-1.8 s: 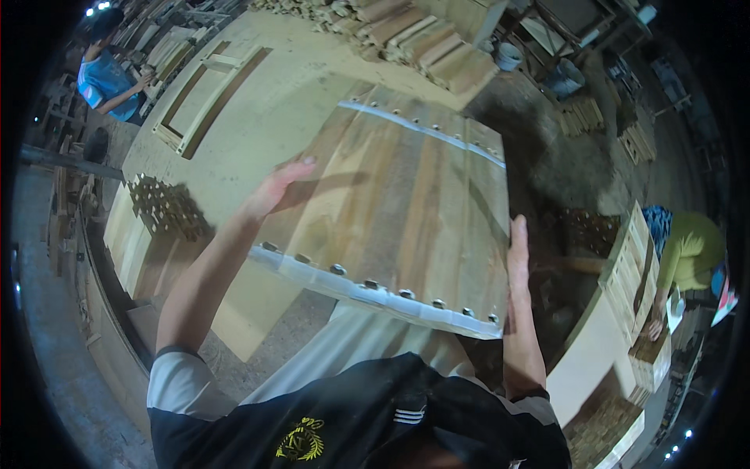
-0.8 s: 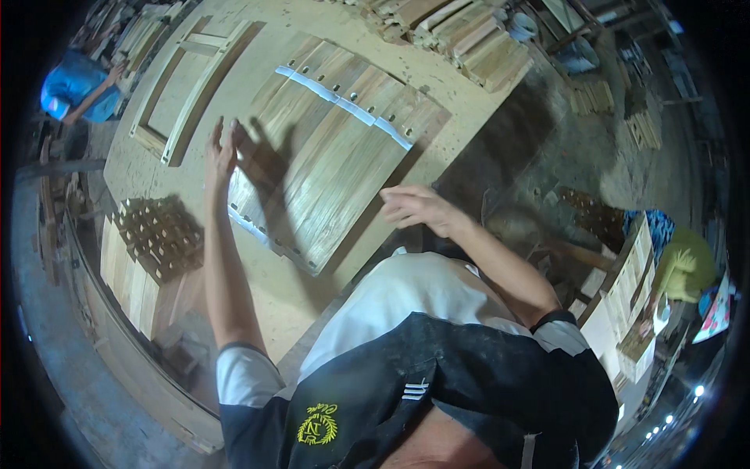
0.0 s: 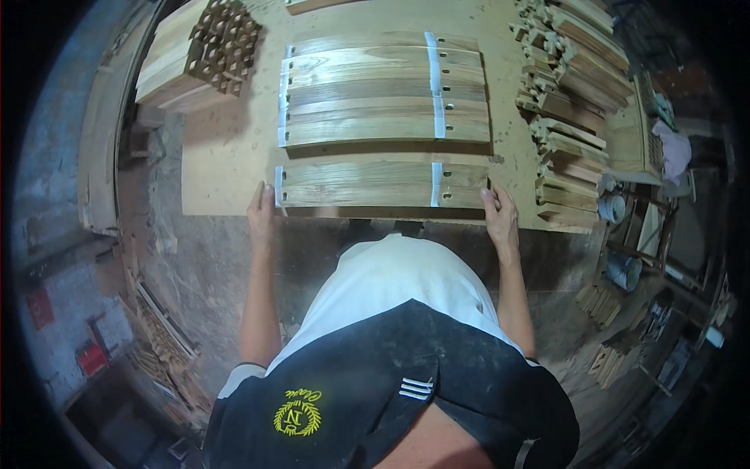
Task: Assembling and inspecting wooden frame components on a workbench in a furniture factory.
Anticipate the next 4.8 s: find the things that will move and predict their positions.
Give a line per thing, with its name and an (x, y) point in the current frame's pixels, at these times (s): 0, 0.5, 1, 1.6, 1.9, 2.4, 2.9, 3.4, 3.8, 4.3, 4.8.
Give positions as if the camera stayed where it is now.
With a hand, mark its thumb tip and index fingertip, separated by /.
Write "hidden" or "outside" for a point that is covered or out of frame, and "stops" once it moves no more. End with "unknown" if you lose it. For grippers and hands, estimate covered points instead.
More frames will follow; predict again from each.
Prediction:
long mortised wooden rail: (381, 196) (354, 172) stops
long mortised wooden rail: (381, 174) (375, 148) (351, 150) stops
pair of short tenoned wooden slats: hidden hidden (575, 135) (575, 135) (575, 135) (575, 135) (589, 145) (567, 175) (491, 147) (471, 174) (422, 190)
left hand: (269, 187)/(276, 183) (258, 157)/(267, 159) (287, 156)/(273, 151) (377, 183)/(361, 151) (375, 195)/(361, 167) (532, 181)/(542, 148) (568, 150)/(561, 139) (523, 198)/(519, 172) (478, 175)/(469, 124) (492, 179)/(470, 150) (407, 143)/(353, 95)
right hand: (481, 192)/(487, 186) (498, 154)/(501, 160) (503, 170)/(503, 175) (550, 203)/(552, 219) (638, 272)/(640, 271) outside outside (613, 395)/(655, 347) (492, 160)/(498, 139) (479, 180)/(481, 162) (489, 207)/(497, 194)

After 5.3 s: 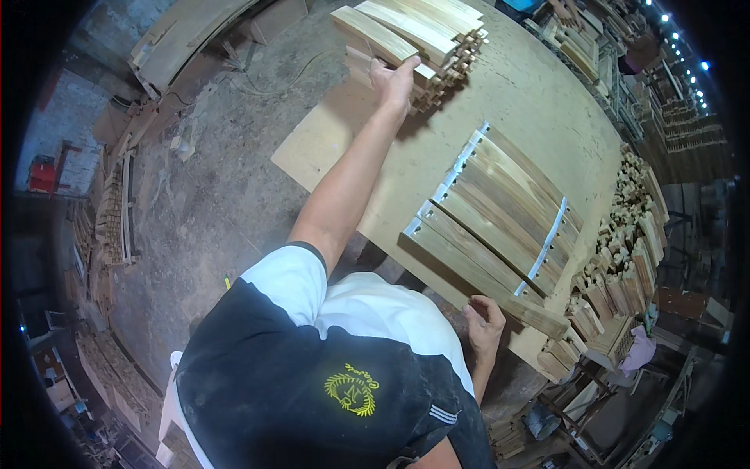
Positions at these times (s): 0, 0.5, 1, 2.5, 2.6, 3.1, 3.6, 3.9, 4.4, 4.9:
long mortised wooden rail: (475, 246) (475, 246) (475, 246) (499, 264) (500, 260) (527, 251) (510, 279) (521, 283) (534, 273) (525, 258)
pair of short tenoned wooden slats: (539, 317) (539, 317) (539, 317) (539, 317) (539, 317) (539, 317) (541, 325) (542, 330) (543, 338) (539, 327)
thick tenoned wooden block: (377, 36) (443, 153) (441, 209) (443, 224) stops
left hand: (421, 61)/(391, 56) (416, 208)/(416, 175) (434, 191)/(436, 156) (441, 189)/(420, 220) (444, 186)/(426, 214) (411, 227)/(459, 184) (435, 206)/(455, 176) (429, 184)/(453, 159) (544, 324)/(541, 282) (537, 326)/(547, 280)
right hand: (469, 308)/(476, 300) (451, 184)/(476, 156) (432, 230)/(454, 208) (541, 336)/(545, 326) (553, 335)/(554, 325) (616, 350)/(609, 332) (599, 358)/(602, 348) (595, 359)/(599, 347) (547, 332)/(565, 323) (525, 315)/(545, 306)

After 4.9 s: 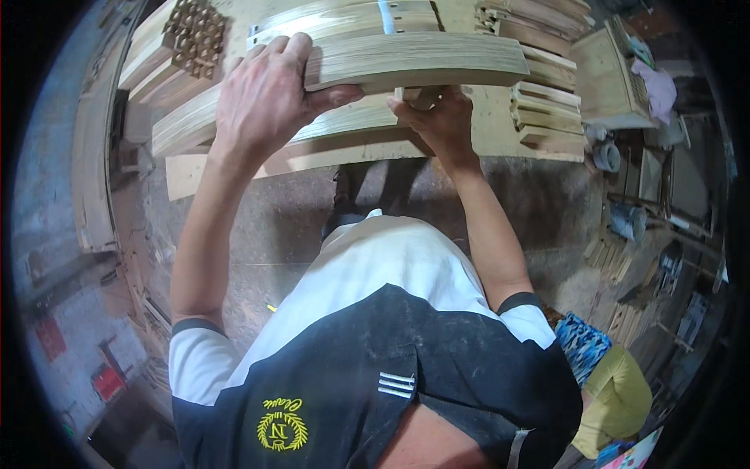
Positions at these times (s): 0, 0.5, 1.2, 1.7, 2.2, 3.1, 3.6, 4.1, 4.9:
long mortised wooden rail: (352, 64) (340, 80) outside outside outside stops
long mortised wooden rail: (342, 56) (342, 56) (342, 56) (342, 56) (344, 81) (307, 110) stops
long mortised wooden rail: (342, 41) (342, 41) (342, 41) (342, 41) (344, 64) (346, 70) (310, 84) stops
pair of short tenoned wooden slats: (420, 98) (419, 101) outside hidden hidden hidden outside outside hidden
pair of short tenoned wooden slats: hidden hidden hidden hidden (544, 74) (544, 74) (544, 74) (547, 72) (406, 43)
left hand: (354, 96)/(300, 56) (380, 74)/(336, 38) outside outside (263, 70)/(251, 71) (236, 79)/(241, 79) (326, 127)/(326, 70) (334, 126)/(339, 72) (407, 5)/(403, 14)
right hand: (393, 104)/(417, 77) (395, 101)/(417, 79) outside (463, 69)/(481, 71) (449, 65)/(464, 66) (450, 58)/(466, 54) (524, 73)/(536, 88) (537, 67)/(538, 75) (440, 75)/(439, 61)

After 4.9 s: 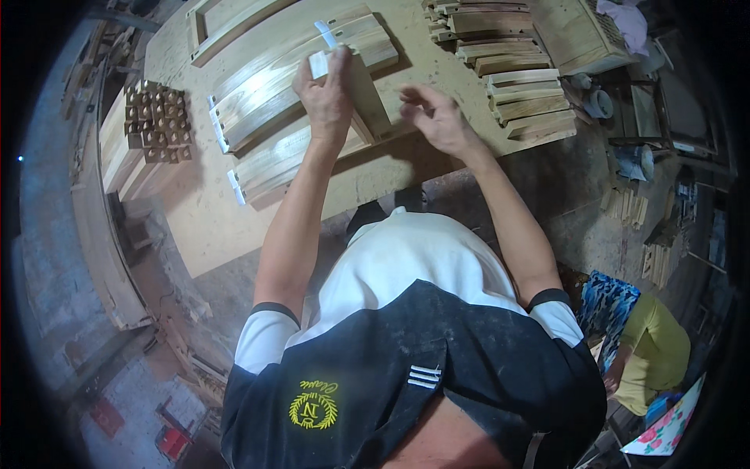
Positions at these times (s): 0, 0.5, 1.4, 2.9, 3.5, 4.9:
pair of short tenoned wooden slats: (357, 94) (370, 106) (379, 117) stops
thick tenoned wooden block: hidden hidden (139, 178) (213, 168) (202, 169) (196, 190)
left hand: (344, 50)/(344, 57) (390, 94)/(364, 89) (155, 154)/(152, 168) (182, 187)/(190, 171) (171, 177)/(187, 158) (180, 163)/(193, 149)
right hand: (406, 106)/(401, 89) (395, 128)/(387, 110) (394, 176)/(397, 166) (236, 189)/(222, 164) (232, 158)/(234, 128) (233, 190)/(228, 141)

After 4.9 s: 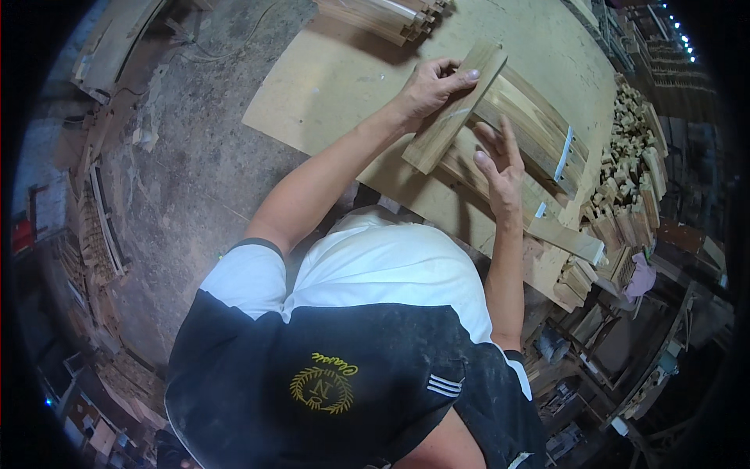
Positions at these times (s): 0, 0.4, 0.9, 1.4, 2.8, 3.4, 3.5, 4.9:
long mortised wooden rail: (469, 178) (469, 178) (469, 178) (469, 178) (469, 178) (469, 178) (469, 178) (560, 74)
long mortised wooden rail: (473, 159) (473, 159) (473, 159) (473, 159) (561, 186) (564, 189) (565, 187) (549, 102)
pair of short tenoned wooden slats: (567, 239) (567, 239) (567, 239) (567, 239) (567, 239) (567, 239) (567, 239) (582, 120)
thick tenoned wooden block: (455, 108) (487, 115) (496, 147) (468, 148) (468, 148) (468, 148) (468, 148) (477, 19)
left hand: (476, 74)/(477, 75) (514, 106)/(504, 77) (519, 148)/(514, 128) (430, 76)/(436, 52) (519, 106)/(522, 90) (491, 100)/(498, 79) (498, 100)/(501, 73) (543, 98)/(548, 76)
right hand: (471, 155)/(498, 118) (450, 144)/(465, 121) (447, 165)/(456, 143) (490, 214)/(502, 205) (634, 276)/(632, 267) (625, 254)/(623, 252) (624, 250)/(623, 248) (617, 251)/(624, 241)

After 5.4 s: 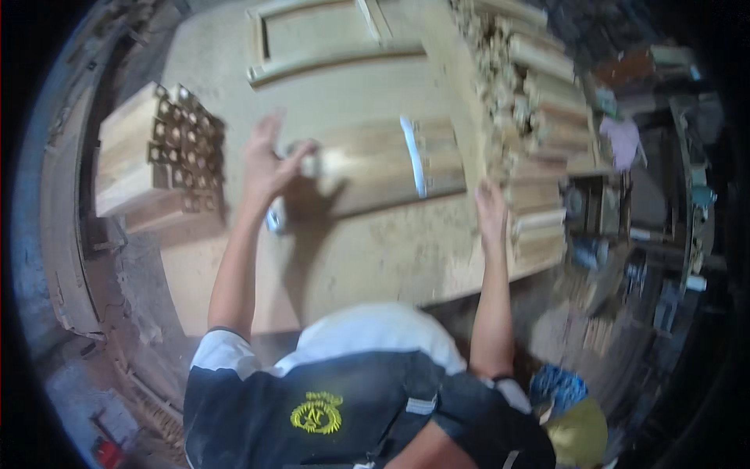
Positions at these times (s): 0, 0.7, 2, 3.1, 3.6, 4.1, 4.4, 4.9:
long mortised wooden rail: (363, 190) (365, 232) (319, 233) stops
long mortised wooden rail: (363, 170) (363, 212) (308, 216) stops
pair of short tenoned wooden slats: hidden hidden (566, 133) (483, 226) (459, 237) (447, 214) (425, 264) (425, 264)
left hand: (307, 145)/(282, 109) (264, 242)/(267, 227) (270, 233)/(243, 208) (493, 183)/(477, 179) (460, 219)/(446, 205) (450, 252)/(413, 206) (283, 293)/(251, 273) (236, 328)/(228, 318)
right hand: (476, 192)/(483, 183) (467, 196)/(463, 192) (560, 123)/(557, 137) (459, 230)/(455, 217) (435, 236)/(435, 222) (442, 239)/(443, 230) (319, 264)/(315, 244) (188, 215)/(197, 189)

